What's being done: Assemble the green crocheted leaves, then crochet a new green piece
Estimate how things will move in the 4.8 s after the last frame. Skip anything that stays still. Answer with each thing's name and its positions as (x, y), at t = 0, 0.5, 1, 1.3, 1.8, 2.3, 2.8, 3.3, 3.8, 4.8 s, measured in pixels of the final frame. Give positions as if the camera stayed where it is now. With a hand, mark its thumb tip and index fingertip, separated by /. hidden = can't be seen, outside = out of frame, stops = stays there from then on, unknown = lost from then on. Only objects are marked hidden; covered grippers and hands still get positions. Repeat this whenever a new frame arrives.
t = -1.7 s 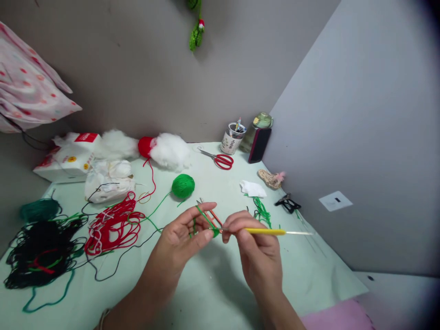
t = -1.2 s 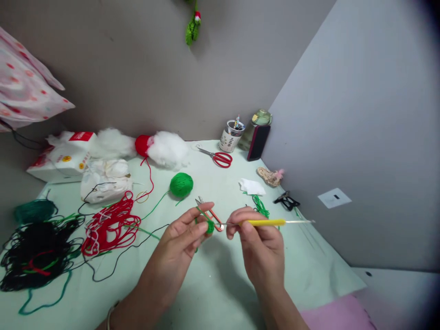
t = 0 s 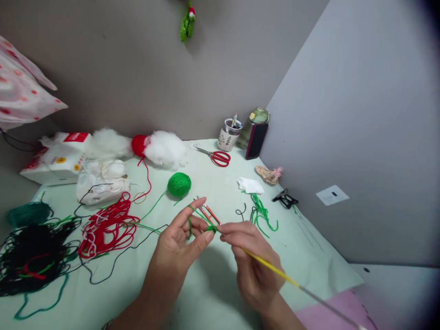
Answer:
yellow-handled crochet hook: (265, 263) (264, 262) (267, 260) (266, 241) (264, 219) (271, 254) (269, 245) (242, 261) (254, 217) (255, 231)
left hand: (213, 226)/(203, 198) (212, 228)/(206, 204) (213, 228)/(205, 203) (217, 232)/(208, 204) (217, 227)/(211, 204) (216, 226)/(208, 202) (214, 223)/(210, 204) (213, 222)/(213, 208) stops
right hand: (232, 247)/(219, 243) (231, 244)/(219, 241) (232, 243)/(221, 239) (235, 233)/(225, 231) (247, 221)/(236, 228) (237, 239)/(226, 237) (237, 235)/(225, 232) (225, 233)/(212, 228) (237, 218)/(227, 220) (234, 226)/(223, 228)

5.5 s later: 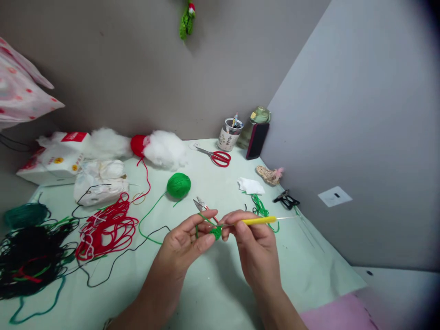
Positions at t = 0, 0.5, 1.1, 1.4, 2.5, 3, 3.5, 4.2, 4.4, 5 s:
yellow-handled crochet hook: (256, 221) (267, 249) (257, 236) (262, 242) (263, 226) (267, 250) (263, 257) (264, 228) (253, 245) (257, 221)
left hand: (216, 231)/(216, 212) (214, 229)/(211, 210) (216, 229)/(212, 206) (213, 227)/(215, 213) (213, 231)/(208, 206) (210, 228)/(204, 203) (213, 229)/(205, 203) (212, 229)/(211, 207) stops
right hand: (235, 220)/(226, 222) (236, 238)/(224, 235) (235, 230)/(223, 230) (234, 232)/(223, 230) (240, 228)/(229, 232) (235, 243)/(224, 239) (231, 244)/(219, 240) (241, 227)/(229, 230) (223, 237)/(213, 233) (238, 223)/(227, 226)

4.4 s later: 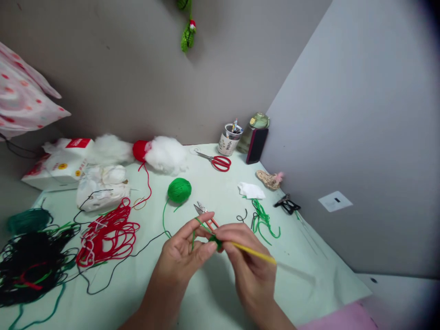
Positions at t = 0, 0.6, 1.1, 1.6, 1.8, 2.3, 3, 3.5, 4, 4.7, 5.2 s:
yellow-handled crochet hook: (253, 252) (257, 228) (264, 260) (250, 292) (260, 270) (252, 271) (262, 231) (244, 306) (237, 291) (259, 233) (262, 229)
right hand: (224, 243)/(213, 240) (238, 230)/(227, 233) (233, 250)/(221, 247) (223, 257)/(209, 250) (229, 251)/(216, 245) (229, 246)/(217, 239) (242, 232)/(230, 237) (225, 253)/(210, 249) (222, 250)/(212, 241) (236, 230)/(227, 234) (243, 233)/(232, 241)

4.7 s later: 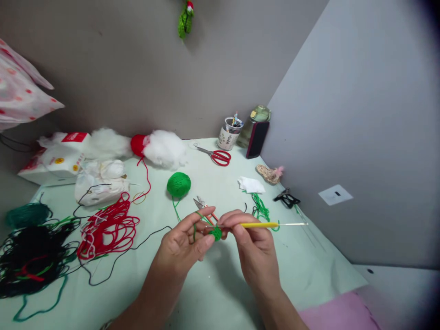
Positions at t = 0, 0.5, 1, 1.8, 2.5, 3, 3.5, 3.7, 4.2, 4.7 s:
yellow-handled crochet hook: (258, 225) (262, 221) (261, 300) (255, 236) (253, 219) (254, 255) (256, 276) (253, 271) (257, 243) (252, 227)
right hand: (235, 223)/(226, 227) (242, 225)/(232, 233) (225, 252)/(211, 249) (226, 234)/(216, 233) (236, 222)/(226, 226) (225, 245)/(213, 244) (224, 245)/(209, 241) (227, 243)/(213, 239) (230, 233)/(219, 233) (228, 228)/(218, 228)

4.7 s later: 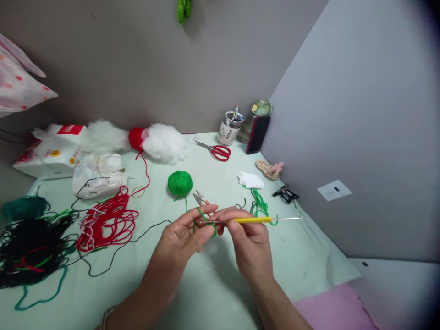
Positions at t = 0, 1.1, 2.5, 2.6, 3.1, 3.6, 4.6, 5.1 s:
yellow-handled crochet hook: (252, 220) (252, 221) hidden hidden (186, 281) (187, 281) (188, 281) (192, 296)
small green crochet piece: (212, 230) (219, 235) (178, 287) (174, 291) (174, 284) (176, 283) (180, 282) (186, 295)
bright green yarn ball: (179, 183) (179, 183) (169, 197) (170, 197) (169, 195) (180, 204) (180, 212) (179, 222)
left hand: (216, 225)/(215, 206) (220, 229)/(216, 203) (173, 294)/(179, 289) (168, 289)/(175, 286) (168, 277)/(176, 278) (167, 278)/(179, 276) (173, 278)/(180, 279) (175, 295)/(186, 287)
right hand: (227, 221)/(217, 221) (230, 222)/(221, 223) (182, 205)/(179, 191) (183, 205)/(180, 191) (191, 199)/(178, 193) (193, 210)/(189, 203) (199, 224)/(190, 208) (206, 230)/(197, 224)

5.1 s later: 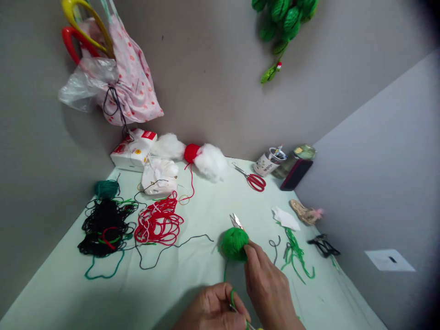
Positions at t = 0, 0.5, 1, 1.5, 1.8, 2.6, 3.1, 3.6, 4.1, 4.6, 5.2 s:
yellow-handled crochet hook: (254, 328) outside outside outside (340, 328) (302, 256) (298, 264) (312, 252) (319, 266) (314, 283) (312, 269)
small green crochet piece: (247, 325) outside outside outside (265, 293) (262, 259) (255, 257) (251, 256) (253, 254) (255, 255) (257, 263)
bright green yarn ball: (234, 244) (231, 253) (206, 253) (269, 198) stops
left hand: (246, 320)/(237, 316) outside/(240, 325) outside outside/(240, 324) (270, 268)/(258, 269) (268, 255)/(251, 223) (259, 248)/(247, 224) (257, 245)/(248, 225) (257, 247)/(247, 236) (260, 249)/(250, 228) (263, 257)/(244, 220)
right hand: (254, 261)/(243, 250) (251, 268)/(242, 269) (231, 314)/(209, 299) (252, 263)/(239, 243) outside/(277, 302) (280, 251)/(268, 248) (272, 253)/(266, 249) (295, 249)/(282, 250) (294, 259)/(282, 261) (283, 263)/(276, 263) (287, 263)/(280, 258)

